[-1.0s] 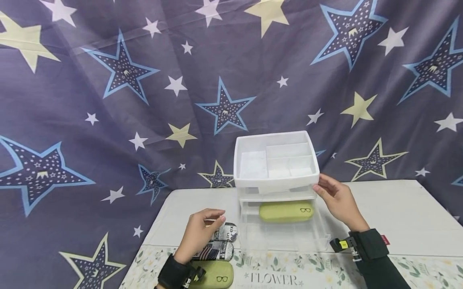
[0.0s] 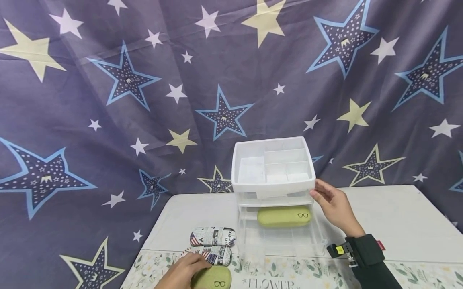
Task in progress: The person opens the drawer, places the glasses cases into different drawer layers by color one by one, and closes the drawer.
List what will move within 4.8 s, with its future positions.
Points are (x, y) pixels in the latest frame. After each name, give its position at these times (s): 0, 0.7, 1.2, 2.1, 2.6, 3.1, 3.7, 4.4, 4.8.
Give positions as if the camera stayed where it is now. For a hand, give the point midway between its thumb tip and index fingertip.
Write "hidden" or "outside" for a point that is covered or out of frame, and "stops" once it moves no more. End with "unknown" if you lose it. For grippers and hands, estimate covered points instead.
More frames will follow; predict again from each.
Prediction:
green glasses case: (203, 279) (204, 280) (203, 277) (204, 232) (221, 217) (243, 217) (270, 220) (285, 230) (288, 231)
left hand: (204, 278) (204, 277) (204, 277) (199, 234) (215, 217) (238, 217) (263, 220) (276, 228) (280, 230)

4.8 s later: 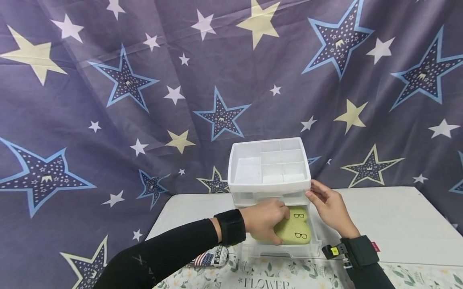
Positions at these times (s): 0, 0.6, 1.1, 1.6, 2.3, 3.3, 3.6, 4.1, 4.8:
left hand: (275, 230) (278, 232) (277, 232) (277, 233) (283, 230) (272, 252) (274, 255) (270, 250) (269, 248)

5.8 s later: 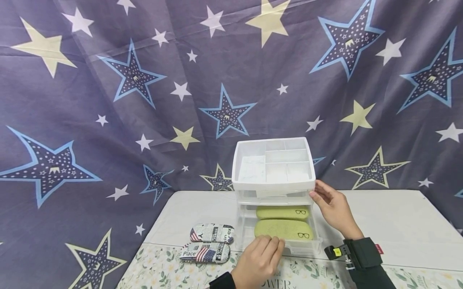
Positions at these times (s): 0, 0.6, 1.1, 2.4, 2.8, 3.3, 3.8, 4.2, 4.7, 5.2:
clear plastic drawer: (279, 232) (278, 228) (277, 223) (275, 214) stops
left hand: (271, 242) (270, 236) (269, 230) (268, 212) (269, 209) (269, 208) (269, 208) (269, 208) (269, 210) (268, 217)

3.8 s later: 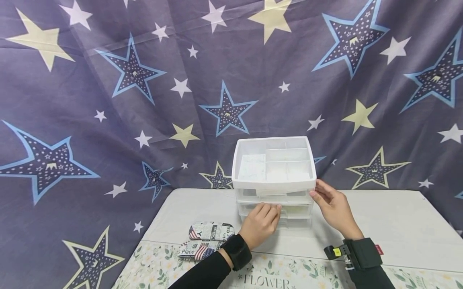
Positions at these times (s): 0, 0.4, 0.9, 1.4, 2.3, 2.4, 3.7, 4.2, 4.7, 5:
left hand: (269, 207) (269, 207) (269, 209) (268, 216) (271, 218) (272, 218) (270, 220) (269, 220) (269, 223) (270, 224)

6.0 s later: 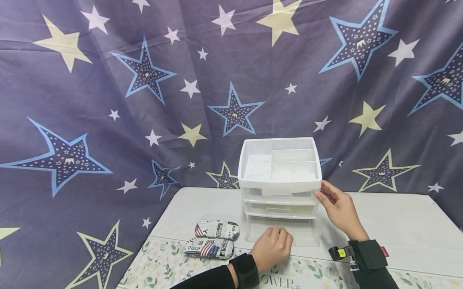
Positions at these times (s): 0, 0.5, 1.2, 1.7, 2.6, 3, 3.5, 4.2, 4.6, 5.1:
clear plastic drawer: (282, 231) (282, 233) (283, 237) (282, 240) stops
left hand: (276, 233) (277, 236) (277, 245) (277, 248) (278, 256) (275, 260) (253, 266) (213, 250) (205, 249) (204, 248)

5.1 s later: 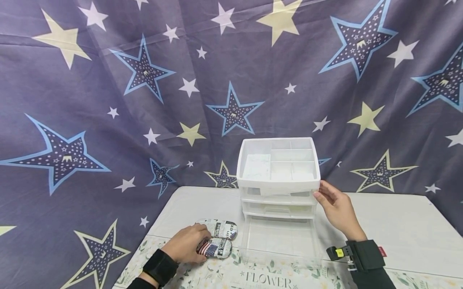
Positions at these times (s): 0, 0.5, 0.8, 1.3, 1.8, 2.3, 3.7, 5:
flag and newsprint glasses case: (207, 248) (207, 249) (207, 251) (207, 252) (207, 245) (216, 230) (275, 228) (276, 240)
left hand: (202, 247) (200, 247) (199, 249) (200, 250) (201, 246) (208, 229) (263, 226) (264, 240)

